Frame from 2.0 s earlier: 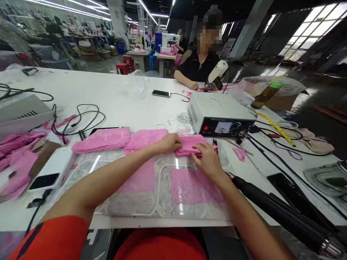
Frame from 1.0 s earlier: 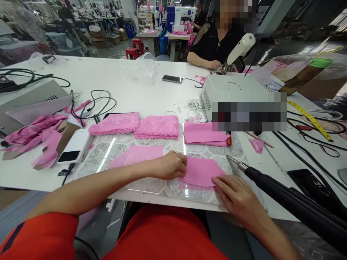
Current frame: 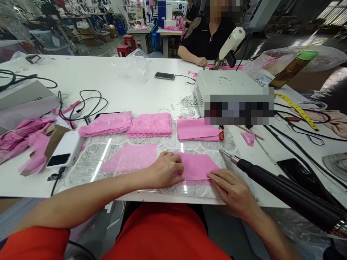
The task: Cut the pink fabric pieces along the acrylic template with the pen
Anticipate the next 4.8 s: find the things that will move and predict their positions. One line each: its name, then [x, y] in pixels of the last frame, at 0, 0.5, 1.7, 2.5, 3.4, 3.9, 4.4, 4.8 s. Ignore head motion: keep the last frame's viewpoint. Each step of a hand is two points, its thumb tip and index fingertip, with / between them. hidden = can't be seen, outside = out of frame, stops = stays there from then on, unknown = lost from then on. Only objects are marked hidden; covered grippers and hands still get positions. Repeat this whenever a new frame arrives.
pink fabric piece: [195, 166] [195, 166] [195, 165] [194, 162] [138, 163] [141, 162] [139, 164] [133, 164]
left hand: [181, 179]/[179, 177] [181, 173]/[180, 177] [177, 173]/[177, 181] [176, 172]/[177, 178] [127, 152]/[130, 157] [121, 159]/[128, 149] [118, 166]/[131, 158] [99, 169]/[109, 172]
right hand: [215, 180]/[206, 175] [214, 179]/[206, 174] [215, 179]/[205, 173] [218, 171]/[210, 165] [152, 149]/[152, 152] [157, 150]/[158, 153] [151, 152]/[150, 153] [151, 156]/[148, 155]

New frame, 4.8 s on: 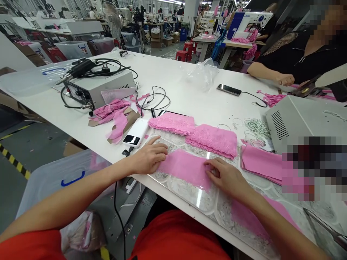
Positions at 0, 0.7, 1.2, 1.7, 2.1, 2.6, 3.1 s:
pink fabric piece: [185, 167] [183, 157] stops
pink fabric piece: [254, 217] [254, 217] [261, 215] [272, 220] [271, 218] stops
left hand: [161, 159]/[165, 164] [194, 182]/[216, 190] [230, 207]/[251, 206] [248, 221]/[265, 219] [252, 225]/[261, 219] [247, 221]/[254, 214] [249, 223]/[259, 213]
right hand: [209, 168]/[203, 165] [261, 202]/[252, 196] [328, 258]/[319, 244] outside/[332, 250] outside/[324, 253] outside/[324, 254] outside/[333, 251]

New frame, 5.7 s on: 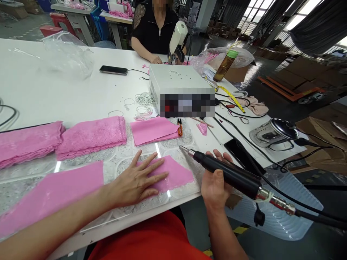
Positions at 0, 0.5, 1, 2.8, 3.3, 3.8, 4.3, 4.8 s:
black heat-cutting pen: [227, 175] [275, 186] [275, 189] hidden hidden [206, 198] [166, 216] [165, 214]
left hand: [158, 190]/[169, 174] [158, 191]/[169, 174] [159, 192]/[170, 174] [115, 200]/[137, 194] [120, 203]/[139, 199] stops
right hand: [218, 167]/[226, 154] [279, 186]/[260, 172] [265, 185]/[252, 172] unknown

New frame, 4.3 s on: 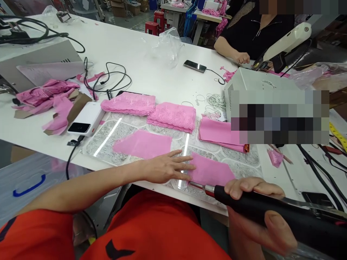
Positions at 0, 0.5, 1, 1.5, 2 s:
black heat-cutting pen: [282, 214] [279, 212] [256, 203] [231, 188] [220, 180]
left hand: [174, 173]/[190, 180] [175, 174]/[189, 180] [164, 165]/[174, 164] [148, 169]/[161, 161] [145, 165]/[158, 162]
right hand: [272, 213]/[259, 193] [262, 208]/[254, 194] [266, 207]/[255, 191] [220, 186]/[215, 169] [208, 175]/[204, 164]

